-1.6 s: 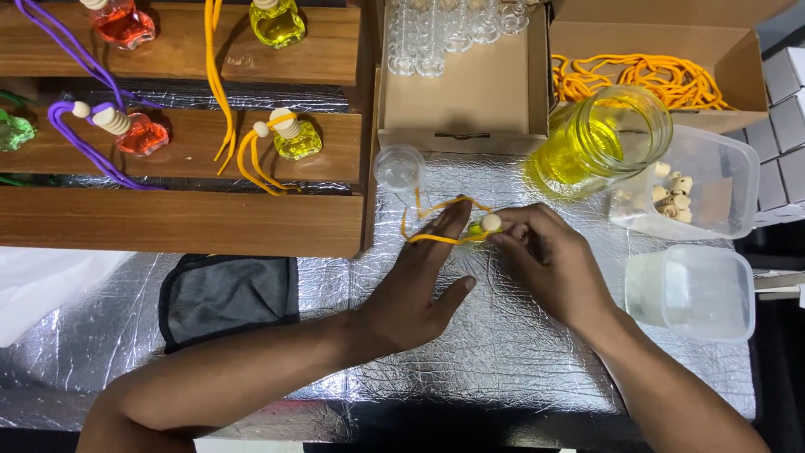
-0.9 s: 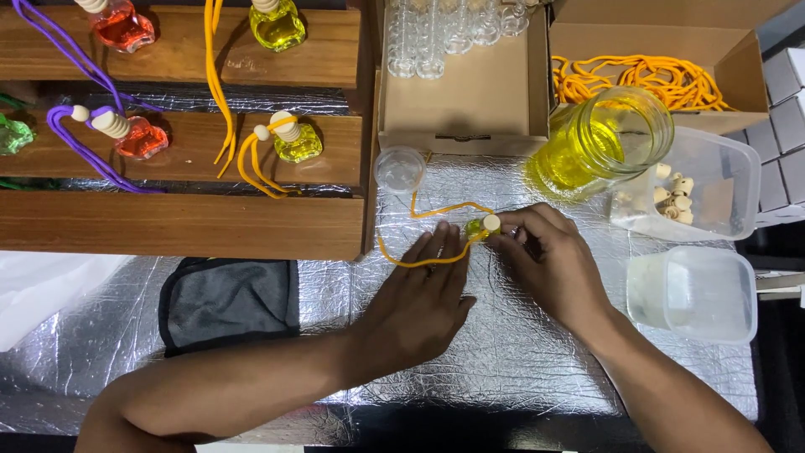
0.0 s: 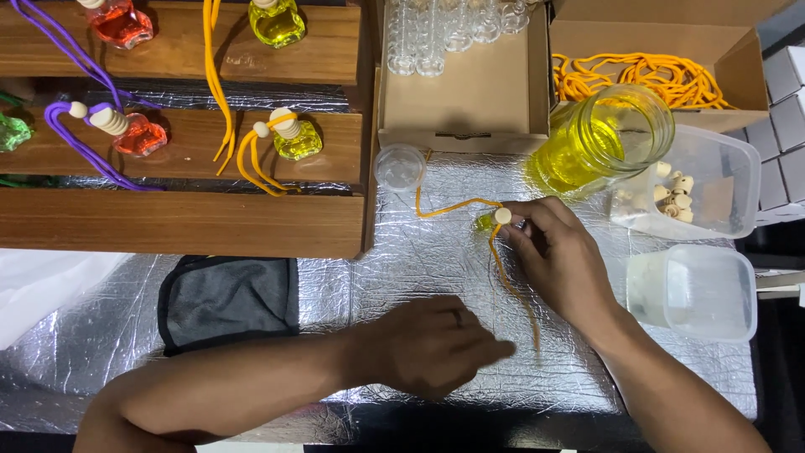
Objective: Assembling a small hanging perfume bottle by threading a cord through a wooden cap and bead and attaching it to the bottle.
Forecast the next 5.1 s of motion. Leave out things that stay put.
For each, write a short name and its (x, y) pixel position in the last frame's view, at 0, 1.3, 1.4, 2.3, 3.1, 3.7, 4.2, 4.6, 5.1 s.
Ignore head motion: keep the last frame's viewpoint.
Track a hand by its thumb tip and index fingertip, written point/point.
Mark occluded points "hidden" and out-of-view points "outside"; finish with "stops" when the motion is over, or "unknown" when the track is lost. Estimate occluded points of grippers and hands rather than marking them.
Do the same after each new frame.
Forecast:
orange cord: (491, 237) (491, 254) (491, 254) (487, 254) (474, 242) (470, 246) (467, 240) stops
left hand: (483, 350)/(509, 343) (467, 318)/(481, 330) (461, 313)/(481, 322) (453, 245)/(458, 239) (467, 261)/(470, 252) (473, 269)/(477, 265) (477, 274)/(480, 271) (475, 268)/(483, 268) (472, 269)/(479, 269)
right hand: (507, 231)/(506, 210) (531, 328)/(520, 344) (524, 332)/(520, 341) (533, 244)/(534, 235) (477, 277)/(481, 277) (484, 270)/(486, 265) stops

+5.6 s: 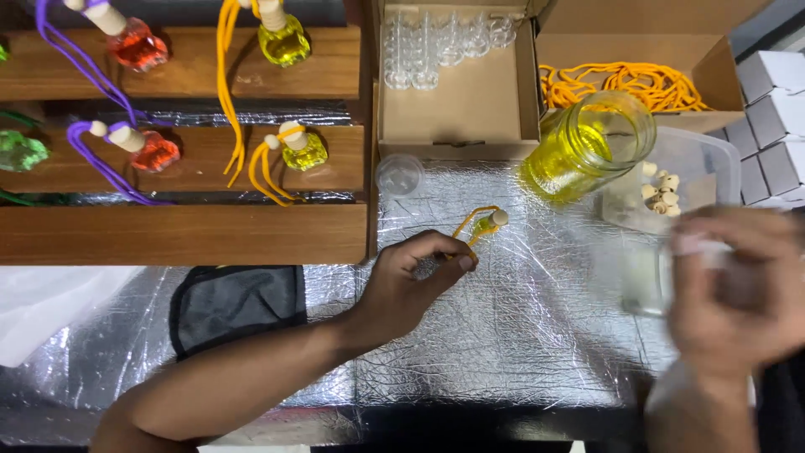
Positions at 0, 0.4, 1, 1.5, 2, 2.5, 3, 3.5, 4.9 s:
left hand: (469, 263)/(473, 263) (462, 259)/(471, 261) (464, 264)/(472, 262) (467, 265)/(473, 272) (473, 260)/(476, 265) (470, 260)/(473, 265) (466, 260)/(475, 259) (464, 268)/(466, 236) (479, 266)/(482, 261)
right hand: (685, 227)/(676, 232) (669, 173)/(669, 177) (648, 194)/(624, 197) (639, 237)/(628, 224) (481, 250)/(464, 245) (485, 261)/(475, 249) (487, 269)/(482, 256) (479, 273)/(475, 262) (496, 261)/(496, 251)

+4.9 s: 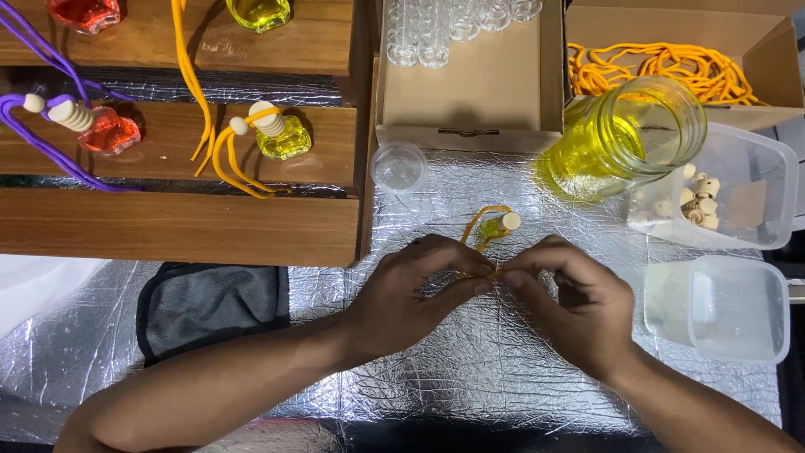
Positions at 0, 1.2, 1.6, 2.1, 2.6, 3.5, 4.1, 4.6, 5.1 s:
small yellow perfume bottle with wooden cap: (501, 225) (488, 219) (494, 224) (479, 246) (468, 251) (469, 255) (470, 252) (487, 249) (510, 237)
orange cord: (479, 247) (542, 309) (501, 315) (511, 330) (540, 328) (537, 278) (538, 285) (502, 292) (472, 276)
small round wooden bead: hidden hidden (483, 251) (499, 266) (492, 258) (493, 258) (487, 262) (493, 265) (494, 233)
left hand: (485, 282)/(490, 277) (481, 259)/(482, 238) (482, 265)/(488, 241) (473, 262)/(493, 222) (466, 265)/(484, 246) (468, 269)/(481, 248) (468, 267)/(477, 249) (439, 253)/(468, 220) (471, 280)/(469, 222)
right hand: (506, 274)/(506, 263) (658, 326)/(626, 308) (518, 265)/(512, 221) (506, 269)/(484, 238) (505, 273)/(493, 249) (507, 274)/(502, 259) (501, 266)/(497, 252) (499, 279)/(480, 227) (502, 262)/(521, 231)

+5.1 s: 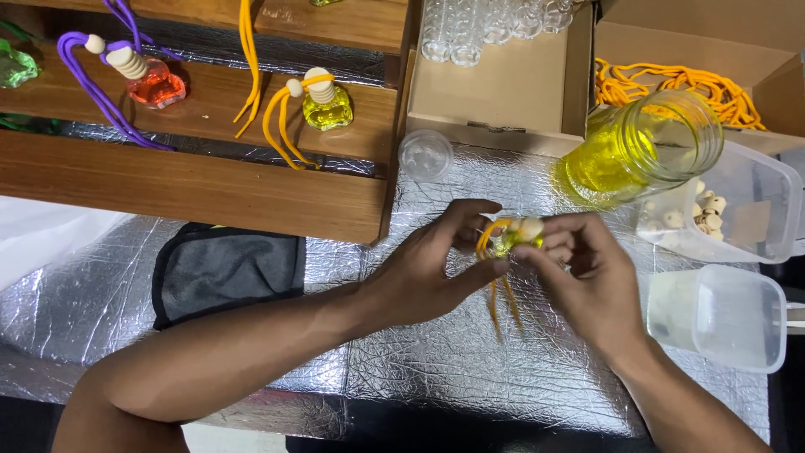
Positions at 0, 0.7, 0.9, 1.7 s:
small yellow perfume bottle with wooden cap: (526, 234) (516, 216) (517, 216) (506, 202)
orange cord: (493, 262) (471, 219) (461, 212) (427, 209)
small round wooden bead: (514, 225) (510, 213) (512, 211) (497, 195)
left hand: (495, 263)/(497, 209) (473, 280)/(477, 283) (460, 262)/(469, 259) (494, 292)/(489, 263)
right hand: (520, 254)/(541, 225) (522, 232)/(532, 213) (523, 232)/(535, 212) (526, 236)/(519, 213)

